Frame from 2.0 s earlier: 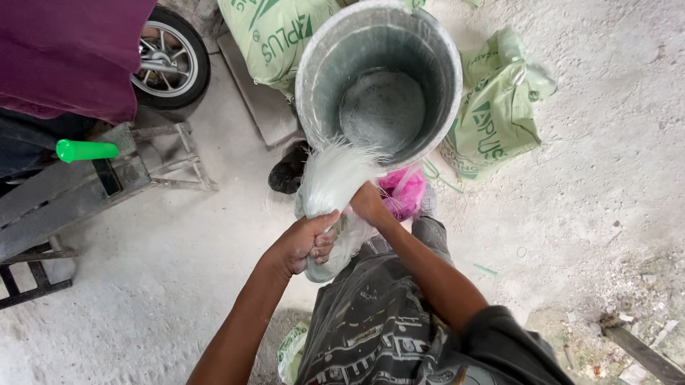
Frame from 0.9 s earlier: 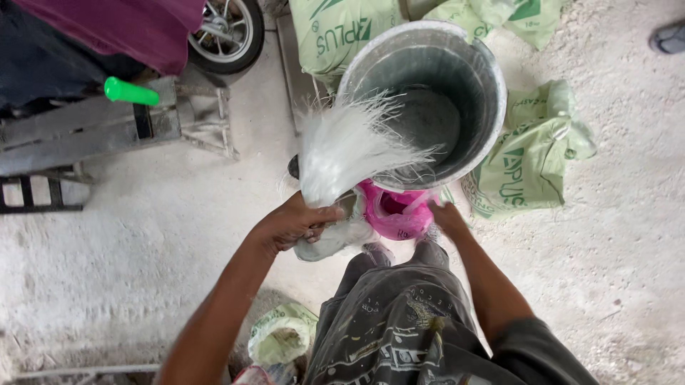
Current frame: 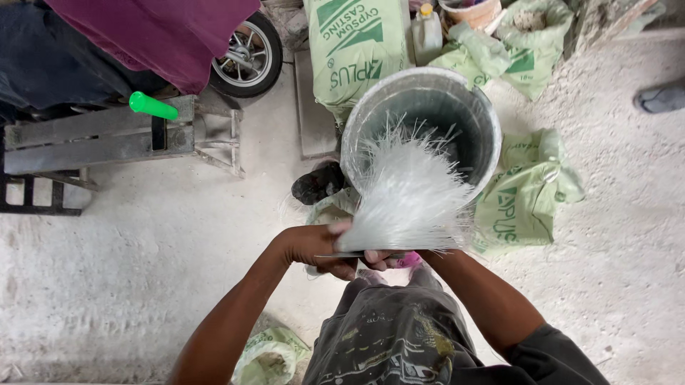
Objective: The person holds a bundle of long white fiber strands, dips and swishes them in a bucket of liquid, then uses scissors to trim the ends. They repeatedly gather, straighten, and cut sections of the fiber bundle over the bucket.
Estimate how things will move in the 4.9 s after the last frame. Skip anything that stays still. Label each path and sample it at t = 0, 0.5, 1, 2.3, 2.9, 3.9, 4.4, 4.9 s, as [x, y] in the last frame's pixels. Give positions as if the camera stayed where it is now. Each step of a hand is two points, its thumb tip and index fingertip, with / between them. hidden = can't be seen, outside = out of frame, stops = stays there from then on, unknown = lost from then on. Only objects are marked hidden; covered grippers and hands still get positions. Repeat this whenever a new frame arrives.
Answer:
bundle of long white fiber strands: [391, 212] [382, 204] [321, 231] [335, 216] [303, 226] [300, 242] [253, 331] [248, 271]
knife with dark handle: [359, 253] [292, 224] [293, 158] hidden [404, 153] [289, 154] [142, 300] [273, 160]
left hand: [353, 276]/[380, 247] [310, 251]/[332, 215] [320, 196]/[314, 163] [334, 176]/[333, 189] [293, 174]/[292, 172] [318, 222]/[304, 195] [237, 251]/[283, 235] [209, 296]/[281, 296]
right hand: [374, 246]/[348, 204] [333, 213]/[323, 197] [306, 175]/[263, 165] [351, 166]/[360, 161] [397, 180]/[414, 158] [277, 194]/[284, 152] [167, 351]/[143, 309] [203, 107]/[216, 119]

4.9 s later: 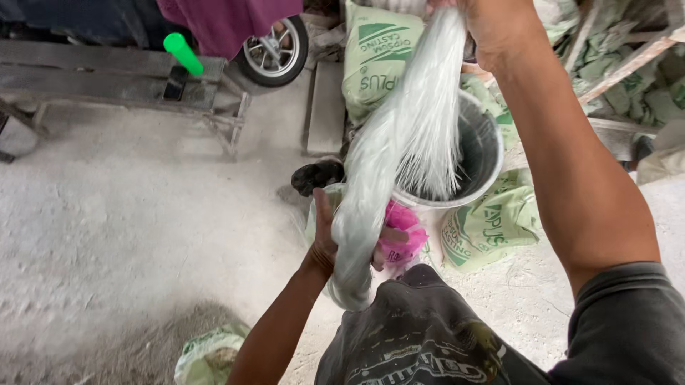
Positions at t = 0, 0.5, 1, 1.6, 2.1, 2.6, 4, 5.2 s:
bundle of long white fiber strands: [380, 160] [430, 155] [416, 155] [400, 173] [399, 174] [402, 178] [406, 158] [332, 18]
knife with dark handle: [416, 77] [491, 32] [480, 101] [472, 122] [463, 125] [453, 113] [486, 157] [453, 179]
left hand: [308, 193]/[391, 199] [430, 218]/[418, 229] [426, 177]/[427, 192] [414, 188]/[409, 202] [415, 191]/[412, 203] [417, 190]/[414, 203] [411, 181]/[402, 175] [365, 14]/[316, 16]
right hand: outside/[437, 4] [473, 60]/[488, 36] [456, 115]/[468, 110] [445, 132]/[455, 130] [444, 134]/[456, 136] [443, 125]/[448, 126] [486, 160]/[489, 154] [456, 185]/[451, 181]

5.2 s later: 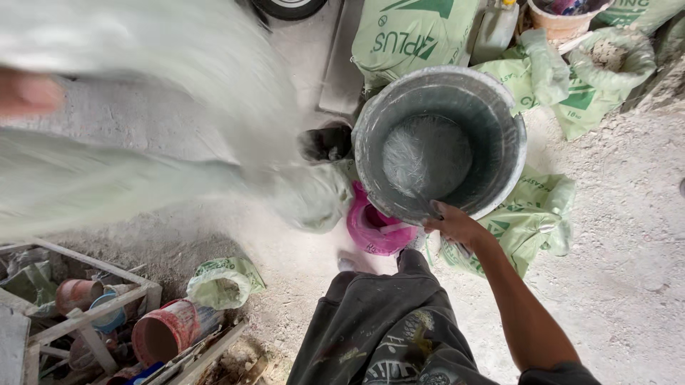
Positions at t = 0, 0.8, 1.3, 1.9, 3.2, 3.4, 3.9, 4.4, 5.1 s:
bundle of long white fiber strands: [139, 107] [347, 125] [362, 157] [364, 142] [339, 179] [328, 181] [354, 167] [342, 171] [310, 127]
knife with dark handle: [430, 207] [353, 198] [339, 163] [314, 159] [323, 98] [337, 101] [367, 101] [399, 102] outside
left hand: [176, 110]/[143, 82] [333, 156]/[338, 144] [284, 221]/[315, 167] [302, 191]/[322, 181] [356, 134]/[352, 142] [362, 137]/[358, 145] [354, 109]/[352, 111] [353, 134]/[342, 118] [288, 82]/[340, 96]
right hand: [425, 221]/[431, 205] [369, 214]/[327, 163] [356, 173]/[324, 122] [363, 173]/[335, 122] [363, 113]/[365, 71] [376, 113]/[381, 81] [363, 107]/[372, 96] [375, 127]/[425, 60] [235, 59]/outside

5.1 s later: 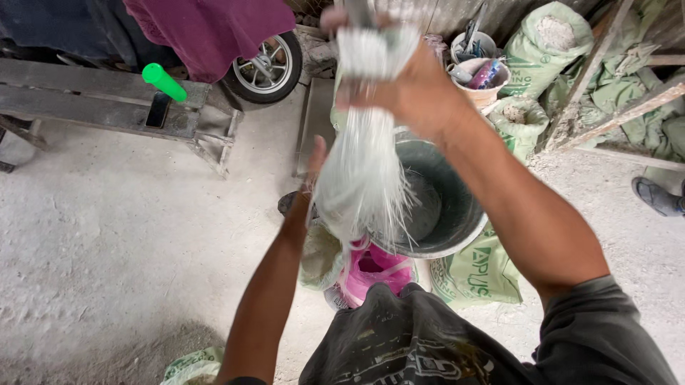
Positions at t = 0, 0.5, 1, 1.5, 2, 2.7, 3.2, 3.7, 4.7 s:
bundle of long white fiber strands: [359, 160] [393, 206] [377, 225] [376, 230] [373, 230] [374, 231] [375, 229] [387, 233] [398, 175]
knife with dark handle: [361, 16] [437, 96] [450, 166] [448, 172] [443, 168] [455, 165] [444, 173] [450, 172] [458, 200]
left hand: [316, 137]/[358, 145] [394, 238]/[406, 244] [390, 245]/[383, 251] [388, 253]/[385, 257] [386, 253]/[382, 256] [387, 252]/[382, 257] [386, 255]/[382, 263] [389, 247]/[382, 246] [394, 187]/[389, 188]
right hand: [351, 94]/[345, 38] [429, 119]/[447, 96] [436, 166]/[442, 172] [430, 173]/[442, 177] [429, 165]/[435, 176] [425, 175]/[430, 171] [428, 168]/[437, 170] [441, 170]/[447, 161] [475, 193]/[446, 188]

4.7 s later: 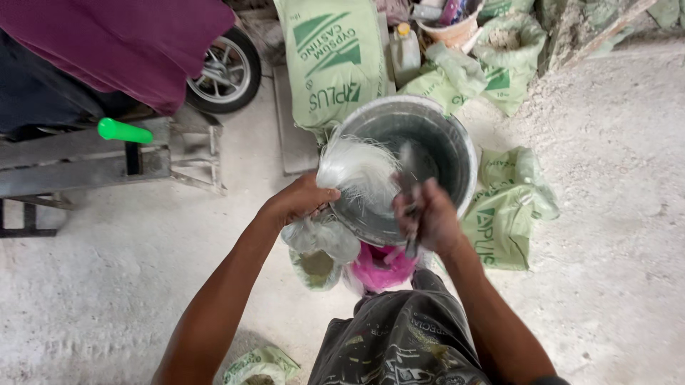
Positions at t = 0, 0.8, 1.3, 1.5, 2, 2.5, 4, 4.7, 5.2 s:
bundle of long white fiber strands: [342, 176] [325, 197] [351, 229] [342, 241] [317, 235] [313, 236] [305, 190] [307, 219] [307, 198]
knife with dark handle: [410, 192] [307, 235] [300, 235] [286, 195] [249, 165] [285, 157] [336, 164] [321, 174] [306, 177]
left hand: [340, 193]/[339, 192] [297, 268]/[317, 238] [273, 296]/[310, 258] [293, 222]/[326, 208] [310, 189]/[314, 182] [305, 189]/[307, 197] [321, 191]/[305, 183] [308, 196]/[294, 186] [322, 196]/[307, 194]
right hand: [426, 182]/[395, 181] [332, 213]/[288, 197] [352, 233]/[322, 202] [328, 209]/[297, 199] [304, 185]/[249, 170] [306, 167]/[293, 137] [318, 204]/[346, 132] [348, 188]/[342, 157] [334, 192]/[336, 164]

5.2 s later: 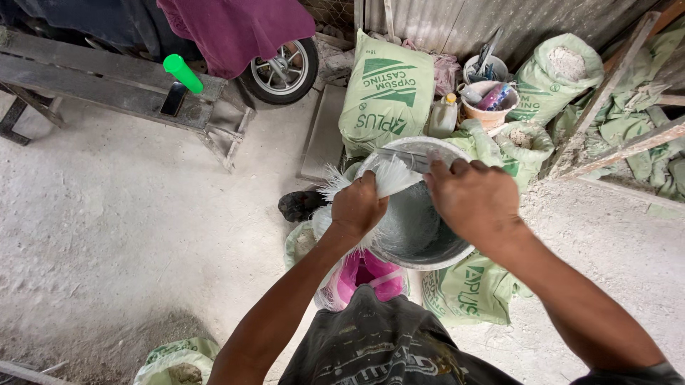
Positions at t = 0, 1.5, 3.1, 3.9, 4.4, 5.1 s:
bundle of long white fiber strands: [369, 187] [363, 202] [402, 177] [361, 245] [363, 249] [365, 251]
left hand: [384, 190]/[371, 184] [385, 205]/[374, 194] [359, 213]/[408, 211] [366, 273]/[362, 278] [368, 281]/[364, 285] [372, 280]/[368, 287]
right hand: [431, 178]/[437, 159] [429, 161]/[436, 157] unknown

